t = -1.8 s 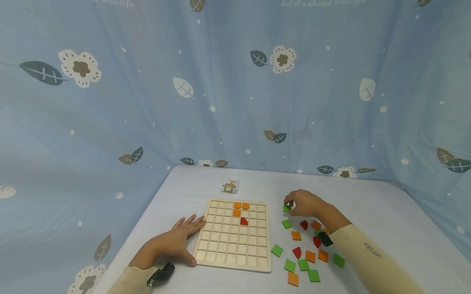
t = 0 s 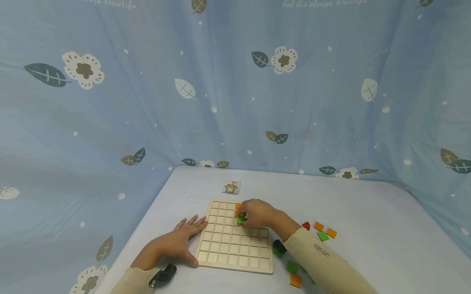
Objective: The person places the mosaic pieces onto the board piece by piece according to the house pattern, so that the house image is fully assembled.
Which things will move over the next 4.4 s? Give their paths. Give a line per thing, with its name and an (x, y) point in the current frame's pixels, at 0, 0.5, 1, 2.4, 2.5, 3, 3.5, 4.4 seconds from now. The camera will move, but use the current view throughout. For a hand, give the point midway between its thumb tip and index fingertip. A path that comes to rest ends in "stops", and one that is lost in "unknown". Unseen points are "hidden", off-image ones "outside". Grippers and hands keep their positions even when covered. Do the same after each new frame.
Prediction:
green square tile: hidden hidden hidden hidden hidden (288, 224) (288, 224) (269, 218)
right hand: (238, 223) (236, 225) (235, 226) (270, 232) (274, 231) (286, 229) (287, 229) (265, 224)

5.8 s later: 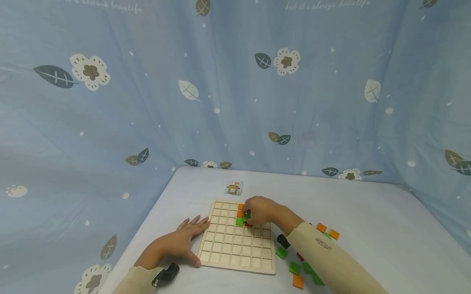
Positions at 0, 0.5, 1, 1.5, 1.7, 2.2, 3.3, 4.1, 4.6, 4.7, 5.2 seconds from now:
green square tile: (247, 216) (239, 219) (233, 218) (231, 220) stops
right hand: (243, 222) (236, 222) (229, 223) (227, 224) (226, 224) (227, 225) (241, 222) (268, 220) (294, 220) (297, 223) (307, 229)

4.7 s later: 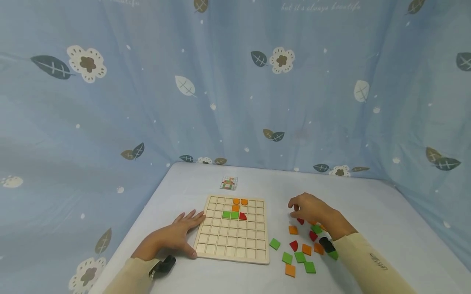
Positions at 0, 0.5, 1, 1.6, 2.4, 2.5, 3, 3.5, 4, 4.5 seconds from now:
red quarter-circle tile: (301, 220) (299, 218) (294, 214) (285, 211) (259, 209) (255, 209) (245, 211) (235, 212) (227, 213) (220, 214)
right hand: (290, 216) (299, 222) (294, 218) (285, 216) (256, 214) (253, 214) (243, 215) (232, 216) (223, 218) (217, 217)

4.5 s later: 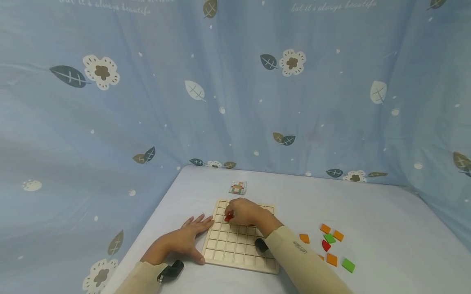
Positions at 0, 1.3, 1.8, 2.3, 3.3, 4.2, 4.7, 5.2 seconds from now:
red quarter-circle tile: (326, 246) (326, 246) (326, 246) (326, 246) (326, 246) (319, 241) (315, 238) (314, 233)
right hand: (225, 222) (224, 224) (225, 221) (244, 218) (290, 224) (319, 245) (317, 240) (314, 241)

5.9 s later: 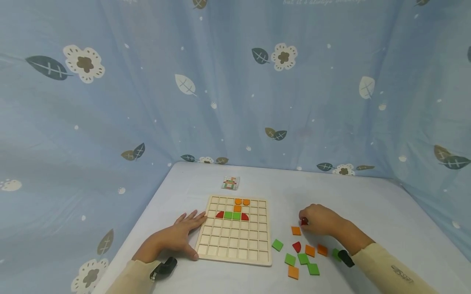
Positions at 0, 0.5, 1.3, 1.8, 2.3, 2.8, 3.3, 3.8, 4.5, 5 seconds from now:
red quarter-circle tile: (304, 221) (287, 220) (261, 220) (255, 221) (253, 222) (253, 223) stops
right hand: (302, 231) (283, 226) (255, 228) (249, 228) (248, 229) (248, 231) (248, 232) (251, 231) (290, 227) (312, 223)

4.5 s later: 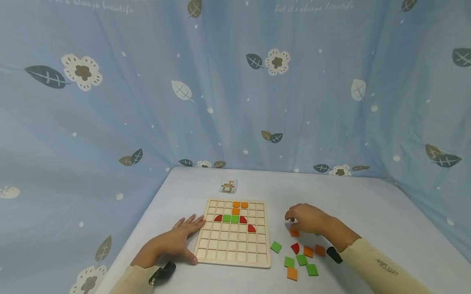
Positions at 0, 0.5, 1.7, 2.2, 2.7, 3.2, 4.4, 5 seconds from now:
orange square tile: hidden hidden (297, 218) (273, 220) (256, 220) (246, 222) (244, 226) (243, 227)
right hand: (287, 228) (309, 223) (295, 224) (271, 225) (252, 227) (243, 230) (241, 232) (266, 226)

